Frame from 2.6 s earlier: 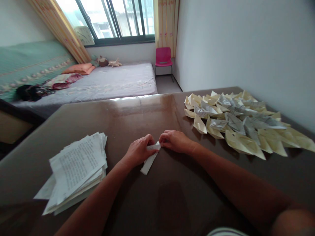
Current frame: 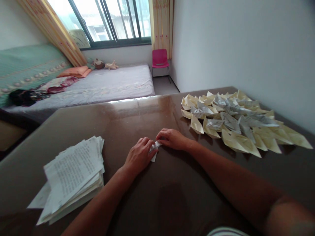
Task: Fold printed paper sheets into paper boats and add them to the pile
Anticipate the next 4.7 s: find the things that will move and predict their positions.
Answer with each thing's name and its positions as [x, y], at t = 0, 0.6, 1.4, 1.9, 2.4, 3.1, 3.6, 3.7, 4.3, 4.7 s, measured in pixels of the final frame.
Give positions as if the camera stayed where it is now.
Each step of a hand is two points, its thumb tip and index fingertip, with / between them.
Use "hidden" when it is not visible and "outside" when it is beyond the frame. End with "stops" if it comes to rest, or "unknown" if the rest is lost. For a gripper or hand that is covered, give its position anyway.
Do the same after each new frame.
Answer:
folded printed paper boat: [154, 150] [154, 149] [155, 150] [156, 148] [156, 146] [154, 145] [152, 133] [153, 133] [157, 137] [154, 136]
left hand: [157, 150]/[155, 146] [152, 144]/[152, 144] [155, 147]/[156, 145] [159, 153]/[158, 145] [157, 154]/[158, 147] [151, 149]/[152, 149] [149, 146]/[155, 138] [152, 150]/[158, 142] [147, 143]/[148, 135] [143, 143]/[143, 135]
right hand: [160, 141]/[158, 141] [163, 139]/[162, 143] [163, 143]/[158, 143] [159, 140]/[157, 142] [160, 143]/[157, 143] [158, 146]/[153, 146] [162, 137]/[163, 141] [163, 138]/[165, 142] [166, 141]/[170, 144] [164, 139]/[168, 143]

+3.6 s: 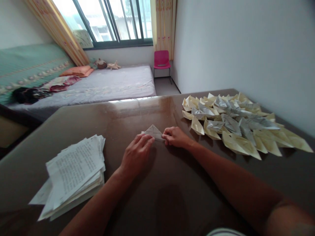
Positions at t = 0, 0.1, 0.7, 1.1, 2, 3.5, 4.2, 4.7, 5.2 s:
folded printed paper boat: [153, 132] [154, 133] [158, 137] [155, 136] [153, 137] [151, 143] [156, 146] [159, 147] [159, 146]
left hand: [150, 145]/[156, 138] [153, 149]/[158, 142] [148, 142]/[149, 135] [144, 142]/[144, 135] [145, 139]/[145, 139] [152, 145]/[152, 137] [149, 149]/[152, 145] [154, 152]/[157, 151] [155, 155]/[160, 152]
right hand: [163, 137]/[164, 141] [164, 138]/[166, 142] [167, 141]/[171, 145] [165, 139]/[169, 143] [163, 139]/[167, 144] [157, 150]/[147, 135] [163, 144]/[158, 142] [167, 143]/[161, 144] [163, 142]/[154, 141]

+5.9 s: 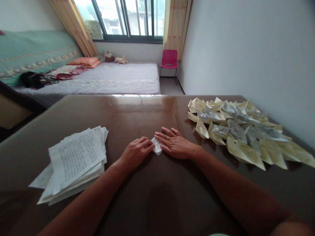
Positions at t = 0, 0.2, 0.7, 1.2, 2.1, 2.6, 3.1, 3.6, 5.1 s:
folded printed paper boat: [157, 146] [158, 144] [157, 144] [157, 144] [157, 145] [158, 144] [157, 146] [159, 146] [158, 139]
left hand: [153, 150]/[156, 148] [153, 151]/[157, 148] [153, 149]/[156, 148] [151, 143]/[152, 142] [152, 145]/[157, 142] [146, 149]/[152, 146] [147, 149]/[149, 149] [152, 142]/[154, 140] [152, 140]/[154, 136]
right hand: [162, 147]/[154, 137] [163, 146]/[155, 142] [163, 151]/[160, 145] [162, 140]/[161, 140] [162, 141]/[160, 142] [170, 147]/[166, 145] [160, 144]/[163, 141] [158, 135]/[159, 130] [164, 138]/[164, 137]

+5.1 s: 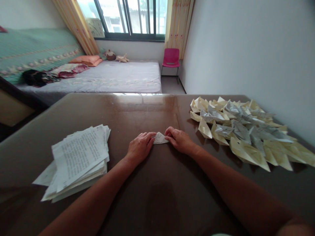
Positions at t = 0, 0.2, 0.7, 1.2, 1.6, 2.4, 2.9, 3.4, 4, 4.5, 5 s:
left hand: [154, 139]/[156, 135] [154, 140]/[157, 133] [155, 145]/[160, 141] [151, 149]/[155, 145] [153, 147]/[155, 143] [154, 143]/[154, 135] [155, 139]/[153, 131] [156, 141]/[156, 132] [157, 142]/[159, 134] [156, 143]/[157, 128] [153, 144]/[155, 135]
right hand: [167, 138]/[166, 136] [166, 137]/[166, 137] [167, 143]/[165, 143] [171, 149]/[169, 148] [170, 143]/[169, 144] [163, 137]/[163, 133] [161, 137]/[161, 133] [158, 141]/[154, 135] [158, 146]/[153, 140] [160, 144]/[155, 139] [163, 144]/[160, 138]

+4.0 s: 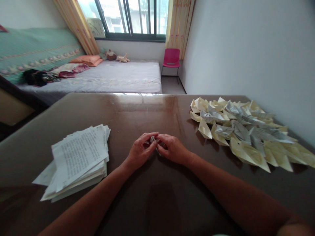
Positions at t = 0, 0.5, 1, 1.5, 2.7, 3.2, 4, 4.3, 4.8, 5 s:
folded printed paper boat: [155, 140] [157, 140] [158, 141] [159, 145] [158, 144] [159, 145] [162, 156] [159, 146] [158, 143] [157, 138]
left hand: [157, 142]/[159, 135] [156, 143]/[157, 128] [153, 144]/[155, 135] [154, 146]/[157, 146] [155, 156]/[159, 146] [155, 150]/[159, 147] [157, 156]/[157, 149] [156, 146]/[157, 144] [153, 141]/[155, 141] [151, 139]/[152, 138]
right hand: [158, 146]/[153, 141] [159, 145]/[155, 139] [163, 144]/[160, 138] [165, 145]/[160, 144] [161, 147]/[157, 140] [160, 145]/[160, 140] [165, 156]/[163, 150] [162, 147]/[161, 141] [160, 141]/[160, 140] [162, 137]/[163, 135]

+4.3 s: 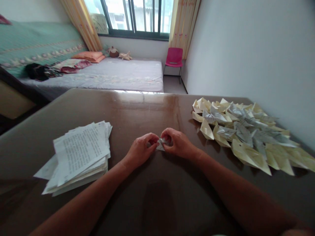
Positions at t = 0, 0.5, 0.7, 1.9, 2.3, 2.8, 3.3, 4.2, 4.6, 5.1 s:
folded printed paper boat: [161, 144] [160, 141] [159, 137] [159, 134] [159, 136] [159, 139] [160, 138] [162, 140] [162, 141] [161, 138]
left hand: [157, 144]/[159, 143] [155, 139]/[157, 139] [153, 137]/[154, 137] [154, 140]/[153, 141] [157, 143]/[157, 142] [156, 142]/[153, 144] [154, 142]/[154, 145] [157, 144]/[156, 146] [158, 145]/[157, 145] [156, 141]/[154, 144]
right hand: [163, 145]/[163, 140] [162, 140]/[162, 138] [164, 135]/[164, 134] [167, 135]/[167, 130] [163, 142]/[164, 142] [165, 141]/[168, 140] [167, 139]/[166, 139] [166, 141]/[169, 141] stops

